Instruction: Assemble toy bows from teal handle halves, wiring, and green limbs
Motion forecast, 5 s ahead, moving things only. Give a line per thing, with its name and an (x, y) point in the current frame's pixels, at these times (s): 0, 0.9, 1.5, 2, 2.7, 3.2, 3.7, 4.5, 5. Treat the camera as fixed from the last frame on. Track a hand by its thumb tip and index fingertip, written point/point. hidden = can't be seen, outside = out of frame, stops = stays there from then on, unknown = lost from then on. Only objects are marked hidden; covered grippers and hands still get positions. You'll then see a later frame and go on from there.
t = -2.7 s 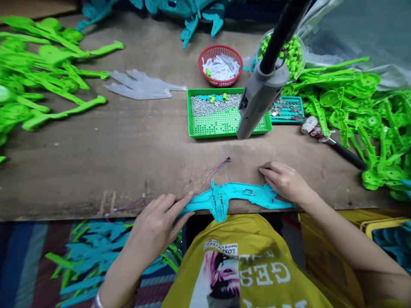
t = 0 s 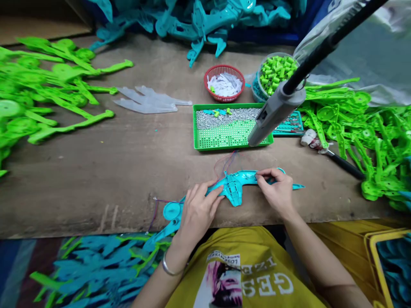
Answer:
teal bow handle half: (234, 186) (233, 193) (231, 193) (229, 193) (230, 194) (232, 194) (231, 196) (238, 190) (240, 189)
thin wire harness with switch: (225, 167) (225, 167) (228, 175) (198, 187) (205, 172) (233, 179) (220, 183) (205, 171) (201, 170)
left hand: (221, 195)/(224, 188) (222, 200)/(222, 188) (209, 189)/(216, 180) (196, 204)/(191, 198) (195, 205)/(200, 203) (200, 205)/(203, 203) (215, 195)/(209, 184) (248, 169)/(245, 160) (253, 168)/(252, 167)
right hand: (259, 176)/(256, 177) (258, 170)/(252, 166) (255, 166)/(249, 164) (214, 183)/(209, 179) (230, 165)/(227, 161) (257, 169)/(256, 162) (256, 190)/(249, 185) (260, 160)/(257, 155) (255, 167)/(256, 162)

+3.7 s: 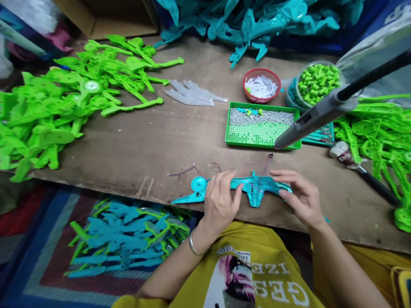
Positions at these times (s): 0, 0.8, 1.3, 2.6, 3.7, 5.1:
thin wire harness with switch: (247, 175) (232, 162) (228, 161) (230, 161) (227, 164) (227, 164)
left hand: (240, 184)/(238, 173) (273, 168)/(270, 159) (277, 168)/(276, 167) (280, 173)/(283, 165) (267, 187)/(269, 184) (267, 187)/(267, 185)
right hand: (280, 188)/(274, 182) (286, 162)/(282, 157) (281, 167)/(281, 163) (299, 173)/(298, 167) (287, 193)/(287, 195) (295, 185)/(288, 187)

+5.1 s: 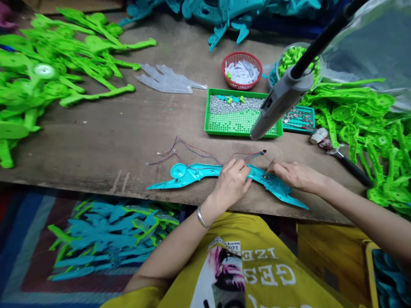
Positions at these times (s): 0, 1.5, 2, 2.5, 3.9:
teal bow handle half: (236, 174) (239, 173) (240, 177) (247, 178) outside
thin wire harness with switch: (207, 156) (207, 156) (221, 164) (238, 165) outside
left hand: (248, 176)/(248, 174) (252, 176)/(250, 172) (201, 164)/(206, 159) (203, 164)/(204, 167) (353, 194)/(334, 165)
right hand: (275, 172)/(270, 175) (272, 168)/(270, 170) (270, 153)/(259, 147) (291, 181)/(284, 176) (291, 199)/(303, 183)

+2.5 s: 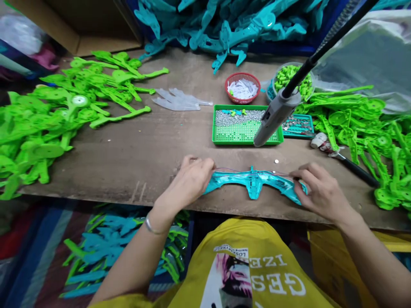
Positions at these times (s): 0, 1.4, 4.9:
teal bow handle half: (254, 182) outside hidden
thin wire harness with switch: (244, 170) (405, 143) hidden
left hand: (213, 170)/(214, 173) (353, 191)/(333, 165) (273, 202)/(279, 202)
right hand: (295, 182)/(288, 179) (296, 199)/(307, 184) outside

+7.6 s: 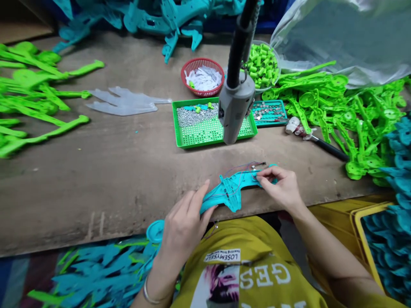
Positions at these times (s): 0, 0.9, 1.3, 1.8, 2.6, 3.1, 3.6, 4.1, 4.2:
teal bow handle half: (230, 191) (219, 206) (220, 207) (218, 207) (218, 203) (223, 201) (219, 190) (215, 182) (215, 184)
left hand: (214, 203)/(211, 181) (201, 220)/(191, 192) (202, 222)/(191, 196) (200, 222)/(188, 196) (200, 217)/(190, 192) (205, 215)/(195, 192) (202, 199)/(197, 177) (226, 185)/(229, 169) (235, 182)/(240, 167)
right hand: (260, 177)/(256, 178) (258, 175)/(255, 175) (251, 191)/(249, 195) (246, 191)/(246, 198) (251, 181)/(251, 181) (251, 184)/(250, 188) (259, 175)/(252, 172) (254, 171)/(251, 165) (252, 174)/(251, 169)

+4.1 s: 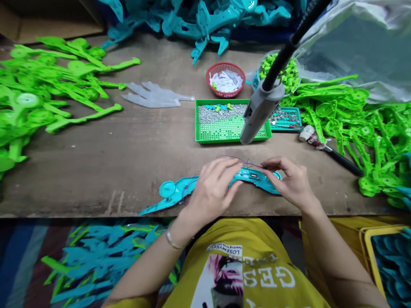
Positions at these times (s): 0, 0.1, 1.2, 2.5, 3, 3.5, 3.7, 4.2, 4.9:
teal bow handle half: (228, 177) (228, 178) (222, 179) (213, 184) (225, 180) stops
thin wire harness with switch: (247, 163) (258, 169) (252, 174) (228, 170) (226, 159) stops
left hand: (239, 181)/(243, 166) (247, 179)/(253, 166) (256, 176)/(255, 178) (232, 171)/(233, 172) (221, 201)/(207, 163) (208, 182)/(208, 173) stops
right hand: (265, 171)/(263, 166) (264, 174)/(263, 169) (258, 180)/(265, 166) (272, 178)/(271, 175) (258, 176)/(258, 179) (260, 179)/(257, 181) (259, 180)/(257, 181) (261, 174)/(256, 177) (256, 177)/(259, 179)

